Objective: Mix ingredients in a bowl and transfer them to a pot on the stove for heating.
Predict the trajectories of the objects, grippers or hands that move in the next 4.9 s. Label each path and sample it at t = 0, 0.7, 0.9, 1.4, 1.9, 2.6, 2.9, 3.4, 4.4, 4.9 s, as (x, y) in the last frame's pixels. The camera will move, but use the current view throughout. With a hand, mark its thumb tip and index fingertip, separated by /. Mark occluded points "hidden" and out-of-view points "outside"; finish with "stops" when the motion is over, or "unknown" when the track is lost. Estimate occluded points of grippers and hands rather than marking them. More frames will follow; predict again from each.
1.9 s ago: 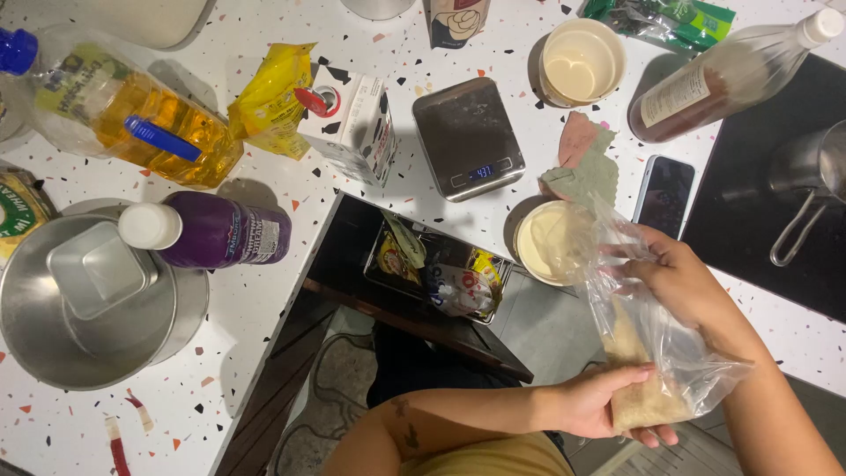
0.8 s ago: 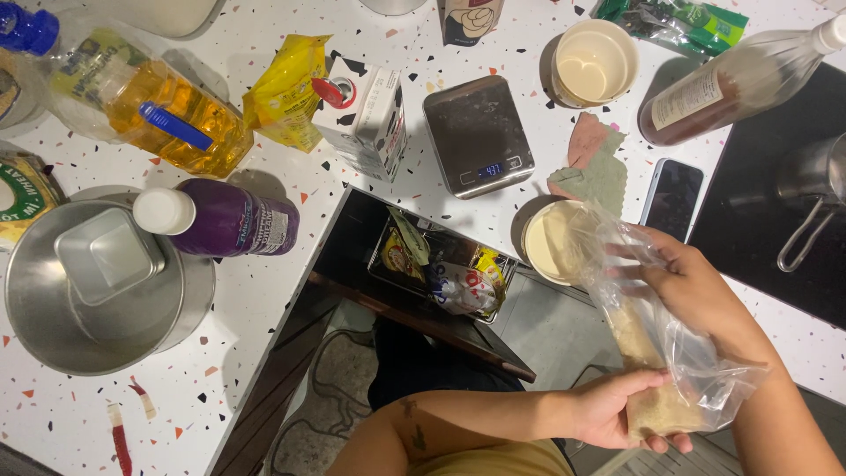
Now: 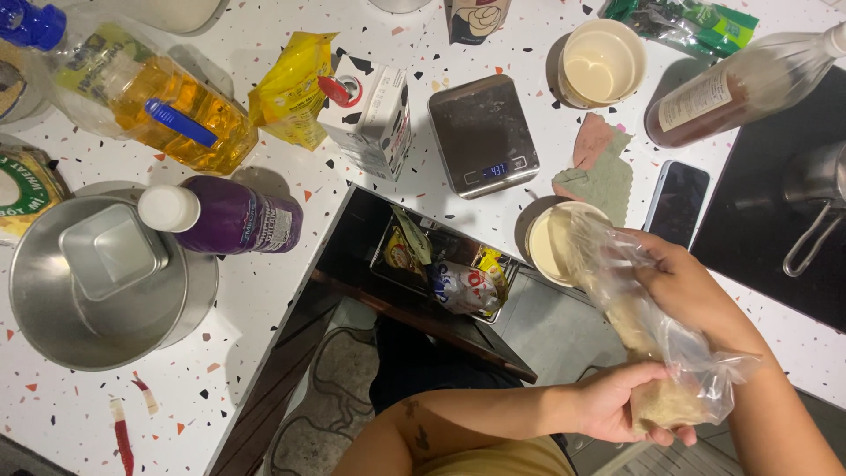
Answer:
left hand: (659, 376)/(689, 395) (667, 375)/(695, 399) (676, 372)/(699, 398) (683, 385)/(705, 407) (684, 385)/(707, 405) (681, 381)/(703, 405) (681, 379)/(704, 404) (682, 386)/(698, 408) (680, 380)/(699, 402) (669, 382)/(679, 395)
right hand: (638, 274)/(613, 240) (642, 262)/(616, 235) (643, 263)/(615, 236) (657, 276)/(630, 234) (664, 275)/(637, 237) (658, 267)/(634, 232) (657, 270)/(631, 233) (677, 280)/(651, 241) (664, 277)/(642, 242) (689, 283)/(670, 255)

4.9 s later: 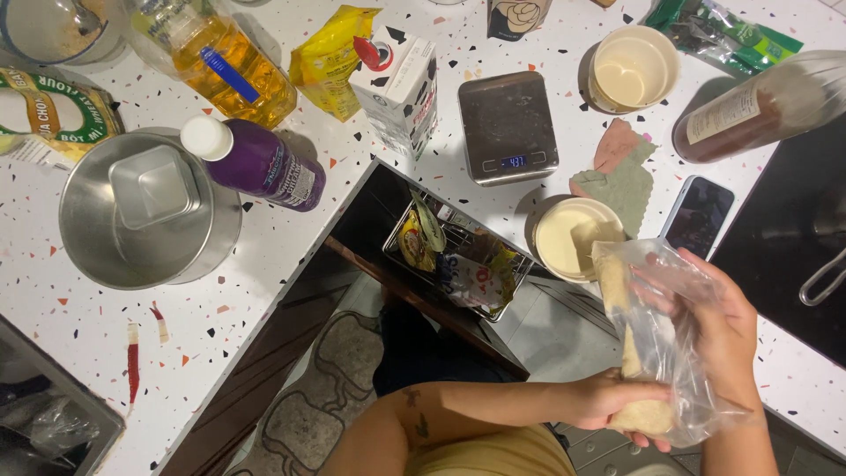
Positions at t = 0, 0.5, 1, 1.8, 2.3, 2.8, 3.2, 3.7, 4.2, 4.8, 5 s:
clear plastic bag of sugar: (656, 346) (652, 378) (555, 351) (464, 278) (426, 258) (458, 286) (465, 279) (460, 272) (448, 282) (462, 298) (462, 302)
brown pull-out cabinet drawer with wire rack: (426, 308) (426, 308) (426, 308) (426, 308) (409, 290) (431, 322) (436, 316) (428, 309) (419, 322) (444, 340) (442, 343)
left hand: (664, 391)/(674, 408) (621, 400)/(617, 384) (527, 356)/(540, 310) (440, 272)/(445, 265) (403, 276)/(401, 269) (410, 300)/(418, 284) (421, 295)/(423, 277) (415, 287)/(421, 268) (398, 305)/(402, 284) (414, 320)/(422, 296) (414, 324)/(422, 299)
right hand: (693, 284)/(677, 254) (709, 389)/(707, 367) (589, 358)/(601, 325) (456, 329)/(477, 287) (510, 337)/(513, 325) (487, 297)/(493, 274) (482, 278)/(494, 252) (475, 279)/(481, 258) (492, 267)/(486, 259) (466, 207)/(461, 203) (468, 218)/(468, 213)

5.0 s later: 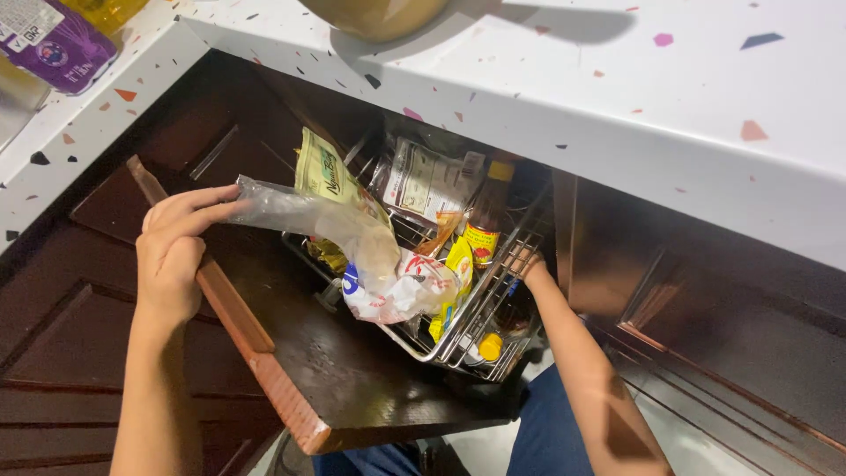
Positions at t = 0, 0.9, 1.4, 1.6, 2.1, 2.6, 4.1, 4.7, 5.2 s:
brown pull-out cabinet drawer with wire rack: (291, 331) (279, 336) (299, 330) (293, 321) (279, 330) (264, 320) (267, 295) (288, 204) outside
clear plastic jar with dark blue label: hidden (600, 366) (640, 375) (607, 407) (600, 429) (558, 416) (592, 410) (602, 424) (572, 376)
translucent round jar lid: hidden (662, 397) (712, 410) (664, 422) (612, 392) (570, 367) (641, 379) (689, 431) (509, 407)
left hand: (196, 241)/(238, 206) (266, 376)/(220, 284) (377, 444)/(328, 347) (400, 451)/(356, 346) (420, 454)/(376, 352) (415, 456)/(374, 346) (426, 401)/(380, 299) (465, 228)/(390, 140) (511, 361)/(520, 297)
right hand: (504, 265)/(504, 260) (626, 414)/(683, 355) (682, 438)/(732, 366) (646, 457)/(679, 372) (595, 427)/(564, 384) (598, 379)/(540, 353) (648, 425)/(617, 338) (662, 466)/(694, 371) (642, 380)/(615, 325)

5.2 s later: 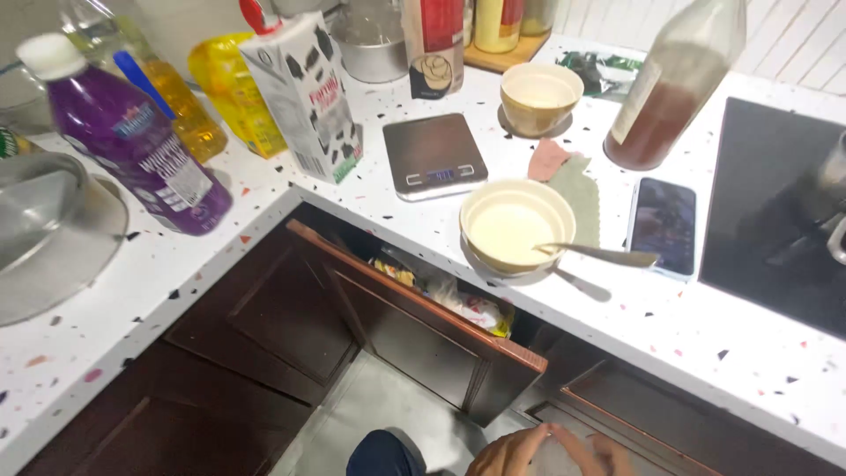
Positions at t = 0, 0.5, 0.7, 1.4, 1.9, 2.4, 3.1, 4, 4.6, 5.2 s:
clear plastic jar with dark blue label: (555, 459) outside outside outside hidden hidden outside outside outside outside
beige bowl of cream mixture with spoon: (517, 226) (517, 226) (517, 226) (517, 226) (517, 226) (517, 226) (517, 226) (525, 307) (473, 202) (396, 108)
left hand: (540, 461)/(536, 427) outside outside (79, 284)/(362, 221) (138, 230)/(403, 237) (95, 65)/(433, 160) outside outside outside outside
right hand: (576, 450)/(562, 424) outside/(502, 467) outside unknown

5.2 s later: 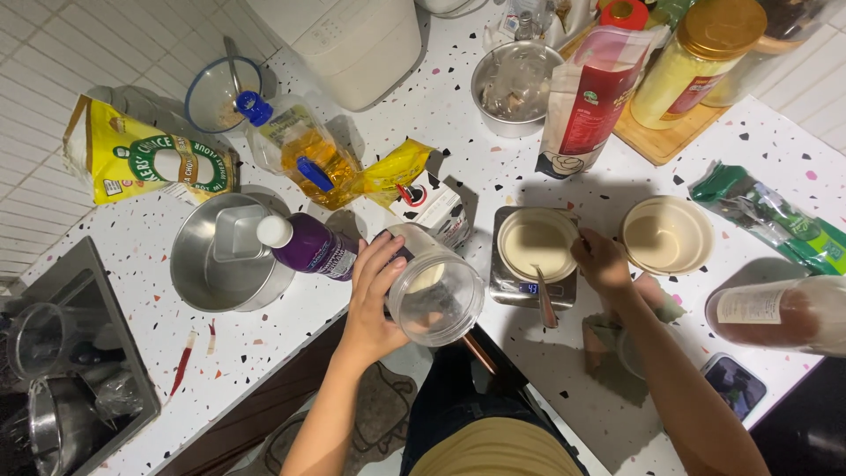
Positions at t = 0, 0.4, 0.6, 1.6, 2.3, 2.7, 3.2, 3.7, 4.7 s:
clear plastic jar with dark blue label: (427, 284) (438, 285) (453, 280) (565, 238) (605, 201) (593, 197) (587, 194) stops
left hand: (443, 315)/(406, 259) (456, 315)/(411, 256) (470, 312)/(422, 253) (553, 270)/(567, 215) (505, 256)/(507, 216) (463, 327)/(437, 295) (463, 349)/(443, 313) stops
right hand: (576, 241)/(576, 239) (586, 265)/(581, 269) (528, 329)/(545, 296) (612, 317)/(612, 288) (597, 218)/(670, 163) (580, 216)/(662, 171) (566, 220)/(654, 171) (568, 218)/(657, 170) (561, 222)/(647, 171)

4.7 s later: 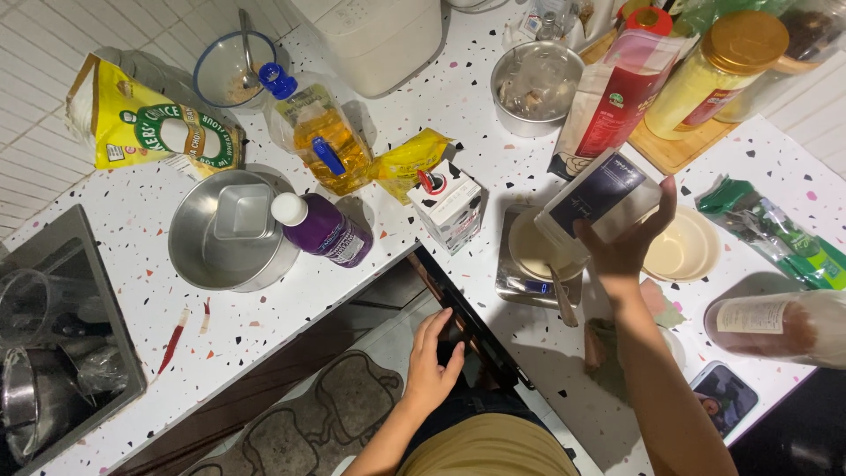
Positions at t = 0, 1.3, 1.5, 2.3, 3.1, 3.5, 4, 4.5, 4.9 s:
clear plastic jar with dark blue label: (599, 204) (612, 200) (601, 203) (623, 205) (603, 214) (637, 230) (610, 383) (564, 382) (563, 375)
left hand: (462, 345)/(449, 309) (461, 347)/(450, 312) (461, 345)/(451, 312) (461, 346)/(452, 313) (461, 347)/(454, 314) (462, 347)/(456, 315) (506, 366)/(514, 347) (541, 405)/(561, 338) (530, 406)/(545, 326)
right hand: (572, 226)/(663, 183) (600, 215)/(684, 182) (582, 220)/(673, 184) (610, 215)/(696, 189) (580, 225)/(674, 195) (674, 228)/(695, 217) (660, 383)/(604, 360) (613, 375)/(562, 368) (624, 367)/(626, 341)

